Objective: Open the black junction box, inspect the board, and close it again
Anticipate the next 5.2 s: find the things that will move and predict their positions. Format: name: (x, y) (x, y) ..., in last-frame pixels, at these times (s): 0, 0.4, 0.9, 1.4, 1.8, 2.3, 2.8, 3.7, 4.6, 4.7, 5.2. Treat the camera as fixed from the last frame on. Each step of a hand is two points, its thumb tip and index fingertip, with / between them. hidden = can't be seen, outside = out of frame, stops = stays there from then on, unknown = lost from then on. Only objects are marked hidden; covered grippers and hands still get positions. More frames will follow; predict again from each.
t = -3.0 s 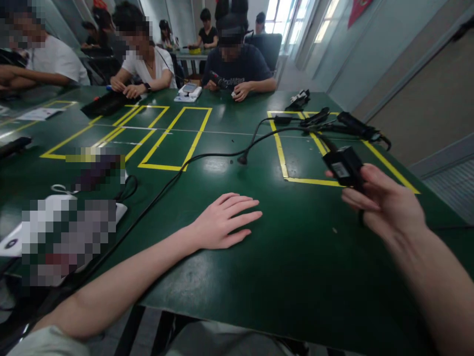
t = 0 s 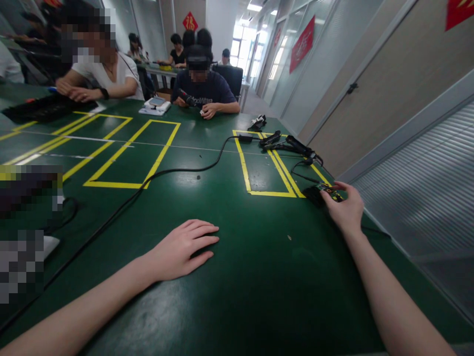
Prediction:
black junction box cover: hidden hidden hidden (204, 226) (212, 222) stops
black junction box base: (315, 196) (293, 199) (210, 250) (209, 250) (212, 257) (197, 253) (214, 255) stops
green circuit board with black power cord: (331, 193) (307, 198) (252, 228) (252, 226) (252, 225) (217, 249) (216, 238) stops
left hand: (211, 252)/(220, 243) (211, 252)/(220, 242) (219, 257)/(223, 241) (213, 250)/(208, 238) (213, 245)/(211, 221) (209, 254)/(194, 254) (201, 238)/(196, 238) (206, 245)/(206, 222) (202, 244)/(207, 226) (200, 244)/(207, 226) (202, 248)/(207, 229)
right hand: (322, 191)/(328, 185) (295, 200)/(300, 195) (253, 235)/(247, 225) (253, 232)/(247, 223) (253, 232)/(246, 222) (217, 260)/(206, 244) (222, 243)/(214, 230) (228, 244)/(215, 225) (238, 238)/(226, 223) (240, 239)/(230, 227) (237, 237)/(233, 237)

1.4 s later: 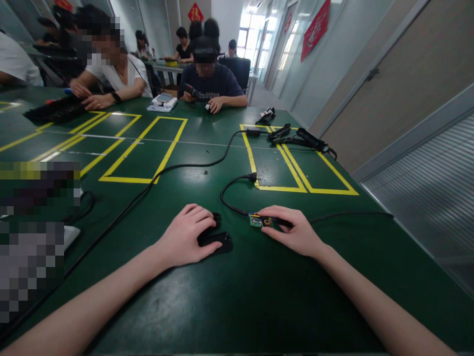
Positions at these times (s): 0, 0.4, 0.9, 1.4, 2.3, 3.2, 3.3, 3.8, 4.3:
black junction box cover: (213, 220) (221, 216) stops
black junction box base: (218, 243) (220, 250) (206, 246) (222, 248) stops
green circuit board with black power cord: (261, 221) (261, 219) (225, 242) (224, 232) (224, 229) (225, 230) (225, 230) (225, 230) (225, 226)
left hand: (221, 243)/(216, 231) (222, 239)/(219, 215) (217, 247)/(202, 247) (210, 232)/(205, 231) (214, 238)/(214, 216) (210, 237)/(215, 219) (209, 237)/(215, 220) (210, 241)/(215, 222) (207, 225)/(211, 220)
right hand: (262, 227)/(255, 218) (262, 226)/(255, 216) (225, 253)/(215, 237) (230, 237)/(222, 224) (236, 238)/(223, 219) (246, 232)/(234, 218) (248, 233)/(238, 221) (245, 231)/(241, 231) (245, 228)/(241, 228)

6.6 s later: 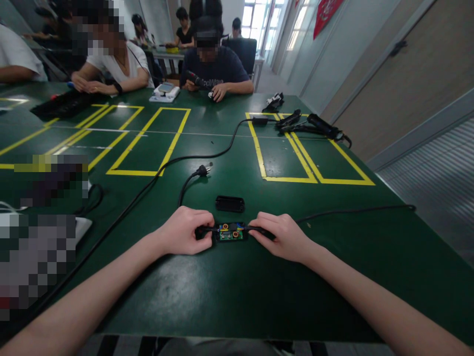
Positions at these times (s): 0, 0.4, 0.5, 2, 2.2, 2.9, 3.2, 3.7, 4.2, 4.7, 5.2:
black junction box cover: (230, 204) (230, 204) (230, 204) (230, 204) (230, 204) (235, 217) (235, 219) (236, 221) (237, 233) (235, 237) (234, 231)
left hand: (208, 234)/(208, 235) (209, 235)/(205, 241) (210, 238)/(204, 243) (213, 220)/(213, 221) (215, 212)/(223, 201) (218, 216)/(223, 208) (218, 219)/(224, 213) (217, 222)/(225, 218) (220, 239)/(232, 231) (224, 244)/(232, 236) (232, 240)/(230, 229)
right hand: (250, 231)/(248, 231) (251, 228)/(251, 236) (250, 228)/(253, 237) (251, 219)/(253, 225) (255, 211)/(249, 209) (249, 218)/(249, 219) (249, 219)/(250, 221) (250, 224)/(252, 227) (249, 243)/(256, 240) (246, 251)/(242, 240) (239, 240)/(237, 229)

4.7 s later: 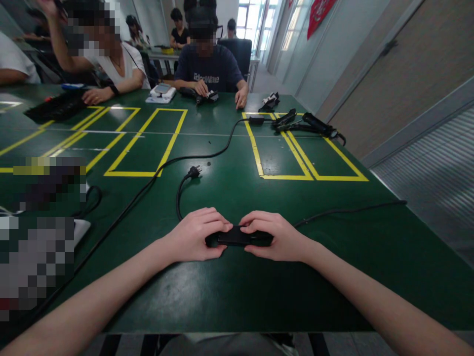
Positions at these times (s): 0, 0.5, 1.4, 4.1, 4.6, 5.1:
black junction box cover: (234, 234) (232, 228) (234, 231) (351, 173) hidden hidden
black junction box base: (234, 241) (232, 235) (234, 237) (343, 183) (342, 181) (321, 182)
green circuit board with black power cord: hidden hidden hidden (345, 178) (353, 175) (328, 178)
left hand: (224, 243)/(231, 234) (231, 238)/(229, 227) (237, 240)/(222, 232) (224, 230)/(230, 229) stops
right hand: (245, 248)/(241, 237) (238, 238)/(236, 227) (240, 240)/(237, 230) (353, 175)/(357, 184) (346, 177)/(357, 178) (317, 183)/(326, 182)

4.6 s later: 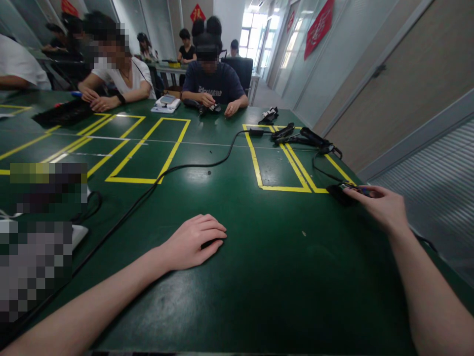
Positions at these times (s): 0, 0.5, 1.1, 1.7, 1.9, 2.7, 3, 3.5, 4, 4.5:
black junction box cover: hidden hidden (237, 239) (243, 235) (243, 235) (236, 221) (234, 221) (233, 216) (230, 213) (230, 213)
black junction box base: (340, 195) (320, 195) (224, 268) (224, 265) (224, 266) stops
green circuit board with black power cord: (351, 189) (326, 191) (254, 239) (260, 251) (258, 249) (251, 252) (250, 243) (247, 243) (230, 241) (225, 244)
left hand: (222, 241)/(228, 241) (222, 241)/(228, 241) (229, 257)/(237, 231) (231, 264)/(237, 257) (229, 251)/(232, 245) (232, 262)/(232, 237) (229, 255)/(226, 231) (222, 252)/(226, 220) (223, 253)/(225, 227) (213, 241)/(222, 226)
right hand: (344, 190)/(355, 192) (316, 196)/(325, 195) (256, 248)/(247, 235) (262, 262)/(259, 255) (259, 261)/(254, 251) (254, 263)/(247, 253) (252, 254)/(247, 238) (265, 244)/(268, 245) (246, 246)/(245, 244) (233, 271)/(232, 222)

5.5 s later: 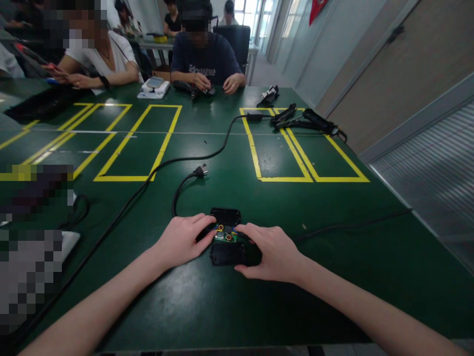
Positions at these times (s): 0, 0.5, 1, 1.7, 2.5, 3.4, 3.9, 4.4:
black junction box base: (228, 254) (227, 248) (226, 246) stops
green circuit board with black power cord: (225, 235) (226, 229) (228, 223) (227, 223) (226, 226) (226, 239) stops
left hand: (214, 230)/(216, 224) (213, 231)/(217, 219) (210, 226)/(214, 218) (210, 231)/(206, 223) (204, 227)/(204, 229) (203, 241)/(201, 245) (205, 241)/(202, 245) (207, 243)/(202, 246)
right hand: (237, 267)/(233, 234) (234, 258)/(235, 236) (250, 224)/(250, 225) (246, 224)/(246, 224) (246, 227)/(244, 225) (245, 239)/(241, 235) (245, 234)/(250, 241) (244, 231)/(248, 237)

